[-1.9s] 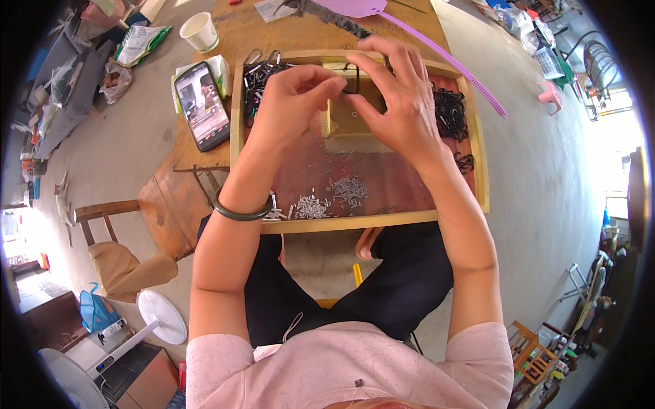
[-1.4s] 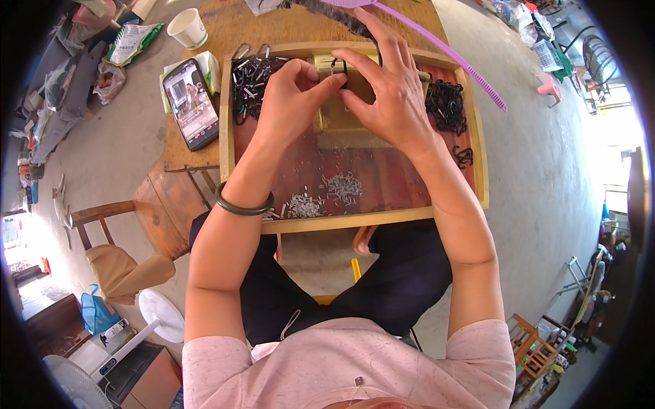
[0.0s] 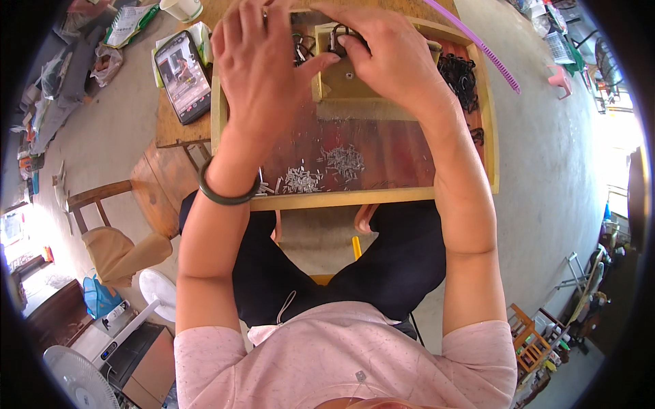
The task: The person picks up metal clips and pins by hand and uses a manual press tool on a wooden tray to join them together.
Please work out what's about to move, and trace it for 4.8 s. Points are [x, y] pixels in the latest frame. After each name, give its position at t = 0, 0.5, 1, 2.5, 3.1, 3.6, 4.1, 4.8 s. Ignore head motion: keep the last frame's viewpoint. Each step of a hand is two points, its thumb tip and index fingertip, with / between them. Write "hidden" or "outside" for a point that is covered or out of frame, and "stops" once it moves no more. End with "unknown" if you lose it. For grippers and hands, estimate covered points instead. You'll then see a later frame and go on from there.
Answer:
left hand: [331, 51]/[295, 13] [331, 53]/[281, 20] [333, 54]/[283, 23] [332, 53]/[287, 24] [325, 52]/[285, 21] [318, 52]/[283, 24] [334, 54]/[289, 24] [332, 52]/[289, 22]
right hand: [347, 36]/[321, 12] [347, 33]/[320, 3] [343, 36]/[321, 8] [359, 39]/[358, 28] [342, 34]/[338, 22] [338, 36]/[335, 23] [349, 38]/[340, 28] [347, 35]/[342, 26]

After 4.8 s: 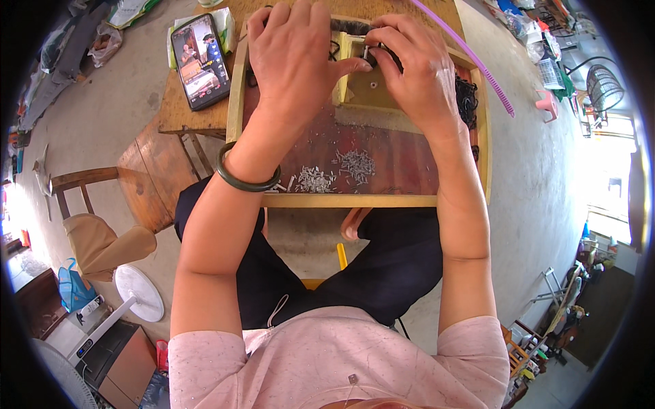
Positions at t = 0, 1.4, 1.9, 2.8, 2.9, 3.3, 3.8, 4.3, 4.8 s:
dark wrapped metal press lever: [348, 26] [347, 27] [406, 11] stops
left hand: [359, 61]/[328, 24] [352, 63]/[328, 17] [359, 60]/[347, 36] [325, 43]/[310, 36] [333, 46]/[324, 42] [375, 115]/[379, 99] [387, 111]/[387, 96] [386, 116]/[382, 104] [379, 116]/[381, 106]
right hand: [377, 47]/[375, 38] [375, 35]/[382, 22] [387, 61]/[384, 55] [305, 166]/[299, 163] [334, 141]/[322, 133] [404, 107]/[396, 98] [475, 140]/[474, 134] [404, 185]/[406, 178] [400, 160]/[400, 154]

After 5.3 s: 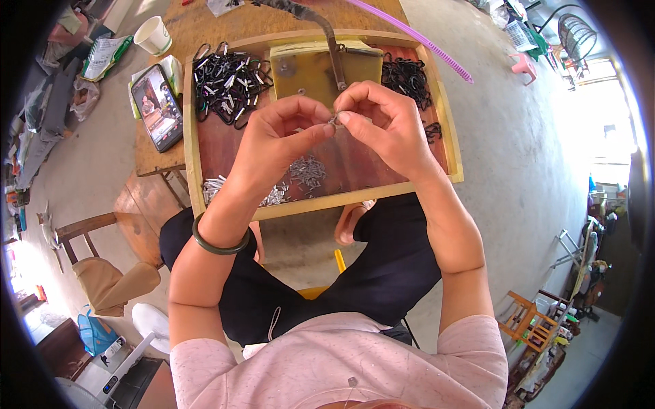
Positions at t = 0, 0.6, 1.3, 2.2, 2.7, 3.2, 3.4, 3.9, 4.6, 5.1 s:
small silver clip gate tube: [332, 122] [326, 123] [313, 116] [322, 120] [320, 118] [309, 115] [306, 118] [320, 118] [313, 115] [304, 101]
left hand: [327, 131]/[328, 119] [323, 130]/[325, 125] [311, 120]/[312, 119] [320, 123]/[321, 123] [313, 120]/[319, 117] [312, 118]/[308, 114] [311, 121]/[306, 114] [310, 128]/[312, 119] [304, 123]/[302, 112] [303, 108]/[296, 88]
right hand: [343, 119]/[339, 111] [338, 124]/[335, 117] [396, 155]/[396, 152] [347, 118]/[343, 112] [331, 114]/[324, 111] [333, 110]/[332, 103] [330, 114]/[328, 114] [327, 121]/[324, 119] [326, 114]/[324, 110] [317, 95]/[311, 89]

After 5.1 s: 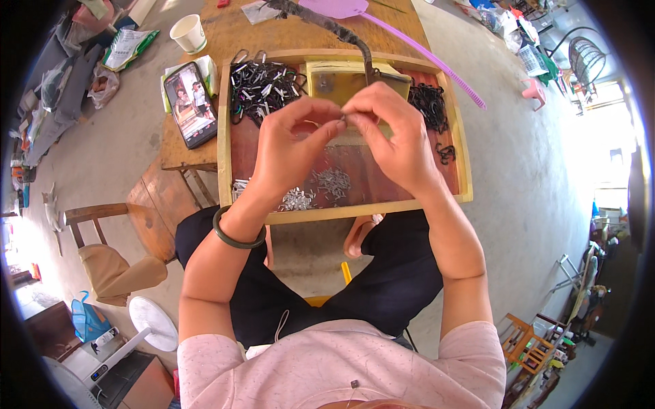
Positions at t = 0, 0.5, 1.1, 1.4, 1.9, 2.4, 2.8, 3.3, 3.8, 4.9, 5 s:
black carabiner clip: hidden hidden [444, 154] [441, 148] [349, 106] [337, 90] [329, 73] [328, 76] [329, 74] [327, 80] [327, 80]
dark wrapped metal press lever: [339, 31] [339, 31] [339, 31] [339, 31] [339, 31] [339, 31] [339, 31] [345, 34] [303, 51] [294, 58] [294, 58]
small silver clip gate tube: [344, 117] [322, 81] stops
left hand: [339, 123]/[333, 104] [286, 71]/[278, 66] [281, 70]/[280, 66] [297, 78]/[300, 72] [338, 114]/[338, 119] [328, 101]/[327, 100] [326, 83]/[310, 89] [325, 82]/[308, 94] [324, 88]/[302, 111] [319, 89]/[276, 66] [320, 89]/[275, 67]
right hand: [353, 113]/[350, 107] [328, 68]/[326, 70] [447, 131]/[445, 128] [443, 151]/[441, 140] [365, 118]/[353, 108] [344, 109]/[339, 70] [336, 89]/[333, 53] [334, 92]/[333, 56] [335, 69]/[327, 41] [336, 71]/[318, 45] [336, 72]/[317, 46]

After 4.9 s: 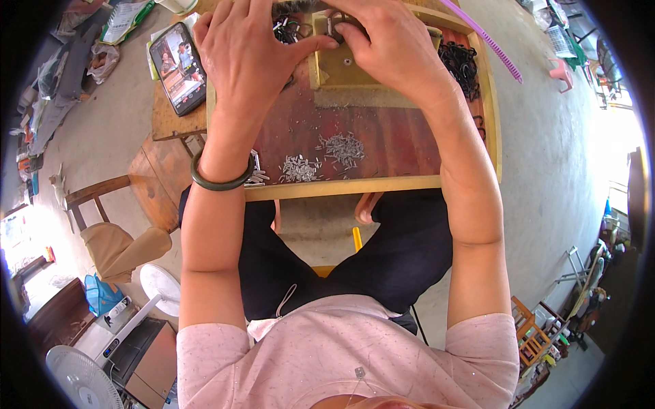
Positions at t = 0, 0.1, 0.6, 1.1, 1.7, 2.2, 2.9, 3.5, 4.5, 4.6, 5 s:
dark wrapped metal press lever: [297, 6] [296, 7] [316, 8] [340, 9] [319, 6] [308, 7] [305, 8] [302, 6] outside stops
left hand: [328, 40]/[271, 15] [328, 40]/[271, 15] [319, 33]/[271, 10] [321, 35]/[273, 4] [321, 35]/[273, 3] [319, 37]/[278, 7] [319, 37]/[279, 7] [324, 37]/[280, 4] [318, 31]/outside [301, 27]/outside [259, 8]/[229, 1]
right hand: [348, 17]/outside [348, 19]/outside [349, 24]/outside [335, 156]/[329, 150] [330, 145]/[328, 139] [346, 18]/[339, 7] [343, 16]/[333, 5] [336, 14]/outside [445, 43]/[443, 38] [451, 46]/[451, 40] [276, 163]/[276, 160]

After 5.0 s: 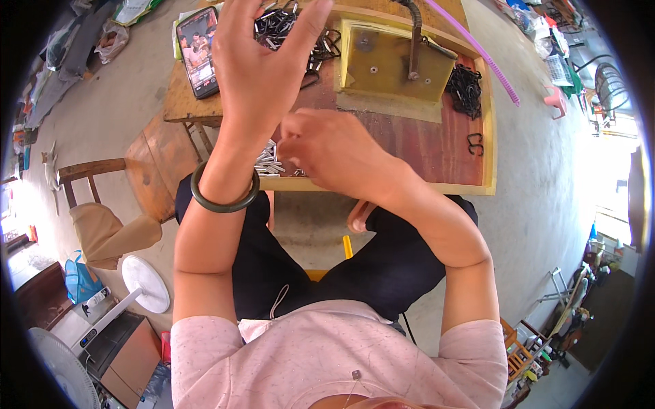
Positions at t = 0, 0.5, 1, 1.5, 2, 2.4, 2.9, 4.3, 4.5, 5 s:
small silver clip gate tube: hidden hidden [390, 95] [387, 95] [399, 89] [394, 90] [391, 90] [399, 98] [401, 99] [371, 88]
left hand: [320, 4]/outside [323, 26]/[313, 12] [368, 99]/[374, 87] [380, 103]/[388, 86] [394, 94]/[393, 86] [388, 95]/[388, 88] [385, 96]/[384, 89] [395, 105]/[395, 98] [395, 106]/[395, 99] [369, 89]/[367, 88]
right hand: [294, 156]/[294, 153] [310, 140]/[304, 133] [402, 91]/[392, 84] [457, 100]/[454, 95] [402, 170]/[401, 163] [394, 166]/[395, 161] [393, 162]/[390, 157] [412, 102]/[406, 94] [412, 102]/[407, 93] [387, 133]/[385, 122]

